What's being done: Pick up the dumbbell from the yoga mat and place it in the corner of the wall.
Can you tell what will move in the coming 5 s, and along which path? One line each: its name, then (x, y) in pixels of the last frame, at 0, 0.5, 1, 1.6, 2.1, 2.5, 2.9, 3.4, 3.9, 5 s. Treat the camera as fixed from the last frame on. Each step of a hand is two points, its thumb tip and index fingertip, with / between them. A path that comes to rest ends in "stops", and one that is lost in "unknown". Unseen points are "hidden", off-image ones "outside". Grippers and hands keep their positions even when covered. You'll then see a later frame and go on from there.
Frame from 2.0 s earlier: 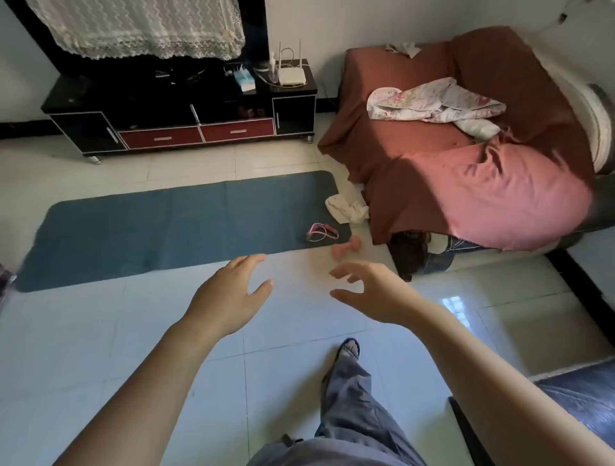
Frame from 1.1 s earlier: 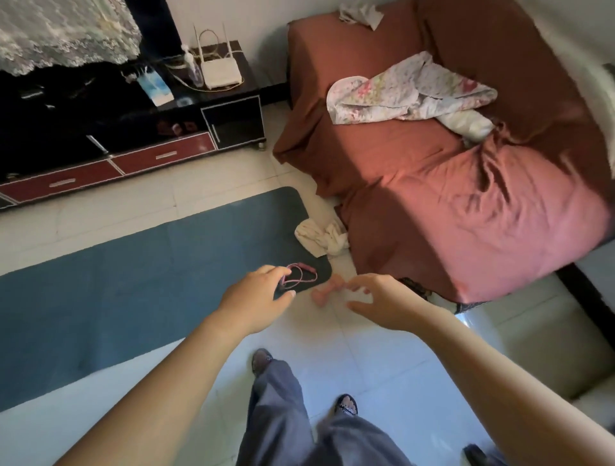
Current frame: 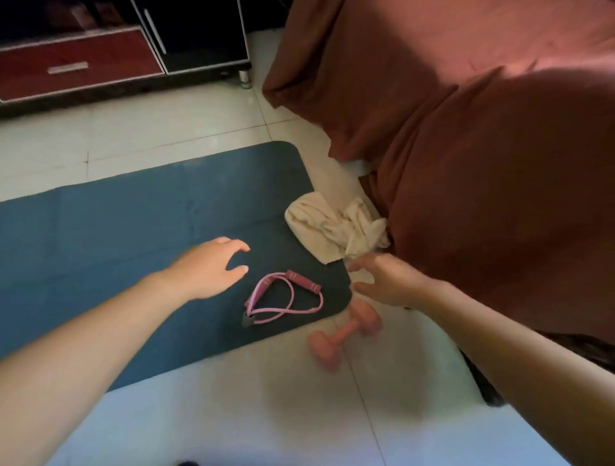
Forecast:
pink dumbbell: (344, 332) (344, 332) (347, 335) (355, 346) (355, 333) (356, 333) (352, 331) (363, 325) hidden hidden
left hand: (248, 263)/(249, 245) (316, 328)/(321, 309) (337, 363)/(334, 331) (331, 366)/(337, 322) (331, 348)/(341, 307) (331, 345)/(339, 314) (326, 346)/(334, 315) (326, 349)/(342, 304) unknown
right hand: (349, 284)/(346, 265) (357, 334)/(348, 300) (370, 334)/(353, 303) (370, 371)/(372, 318) (373, 356)/(376, 313) (376, 353)/(376, 315) (370, 356)/(372, 311) (399, 357)/(393, 307) unknown

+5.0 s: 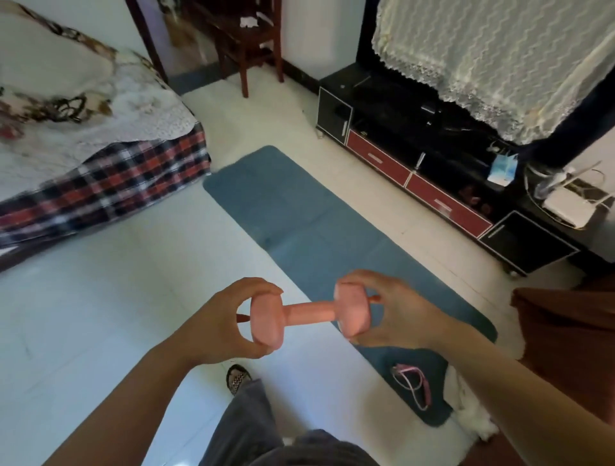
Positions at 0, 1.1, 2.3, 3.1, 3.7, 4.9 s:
pink dumbbell: (310, 313) (183, 76) outside outside (287, 37) (301, 90)
left hand: (278, 351)/(282, 288) (167, 95)/(166, 68) outside outside (277, 41)/(286, 37) (293, 92)/(301, 86)
right hand: (348, 329)/(340, 283) (205, 89)/(200, 67) outside outside (288, 44)/(295, 41) (302, 95)/(308, 91)

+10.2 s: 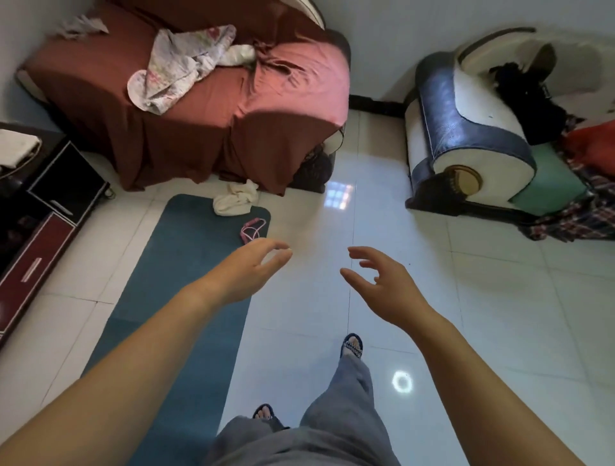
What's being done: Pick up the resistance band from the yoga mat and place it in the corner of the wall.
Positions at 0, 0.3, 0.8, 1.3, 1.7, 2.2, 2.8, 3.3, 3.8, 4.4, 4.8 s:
pink resistance band: (253, 231) (253, 231) (253, 231) (253, 231) (253, 231) (253, 231) (253, 231) (253, 231) (252, 235) (245, 221) (225, 172)
left hand: (290, 249)/(292, 244) (332, 178)/(330, 179) (247, 155)/(245, 157) (209, 127)/(208, 132) (206, 137)/(201, 144) (219, 203)/(216, 207) (240, 235)/(237, 236) (235, 243)/(233, 244) (236, 240)/(235, 240) (226, 227)/(224, 226) (211, 172)/(205, 172)
right hand: (341, 269)/(346, 246) (374, 194)/(372, 181) (290, 144)/(284, 136) (252, 117)/(243, 109) (237, 133)/(223, 129) (237, 200)/(230, 197) (244, 225)/(237, 223) (243, 231)/(232, 231) (251, 226)/(246, 223) (244, 215)/(237, 214) (233, 167)/(224, 168)

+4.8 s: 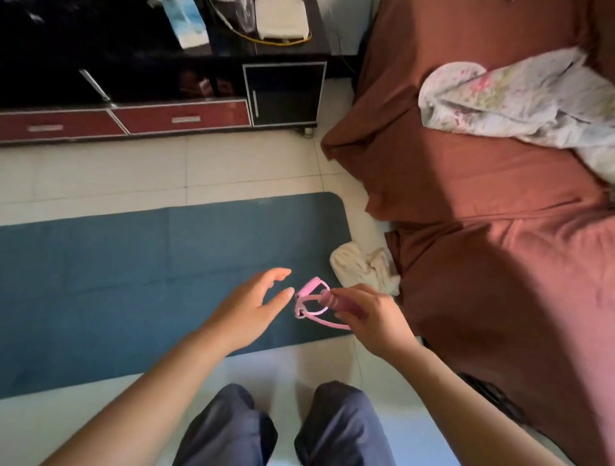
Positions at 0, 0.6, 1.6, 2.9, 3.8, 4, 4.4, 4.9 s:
pink resistance band: (319, 304) (261, 383) outside outside outside outside outside outside

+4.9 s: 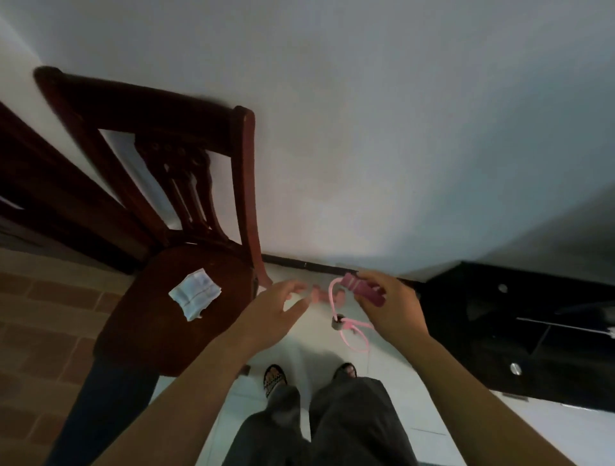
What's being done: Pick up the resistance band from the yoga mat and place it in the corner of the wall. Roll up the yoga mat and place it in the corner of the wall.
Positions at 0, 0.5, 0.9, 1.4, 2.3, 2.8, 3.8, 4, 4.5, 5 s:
pink resistance band: (350, 307) (345, 253) (316, 339) (316, 339) (316, 339) (316, 339) (316, 339) (316, 339) hidden hidden
left hand: (313, 296)/(311, 284) (319, 248)/(318, 238) (340, 239)/(339, 230) (378, 251)/(380, 239) (427, 433)/(440, 415) outside outside outside outside outside
right hand: (358, 295)/(353, 283) (354, 248)/(350, 247) (378, 248)/(376, 236) (413, 272)/(419, 255) outside outside outside outside outside outside

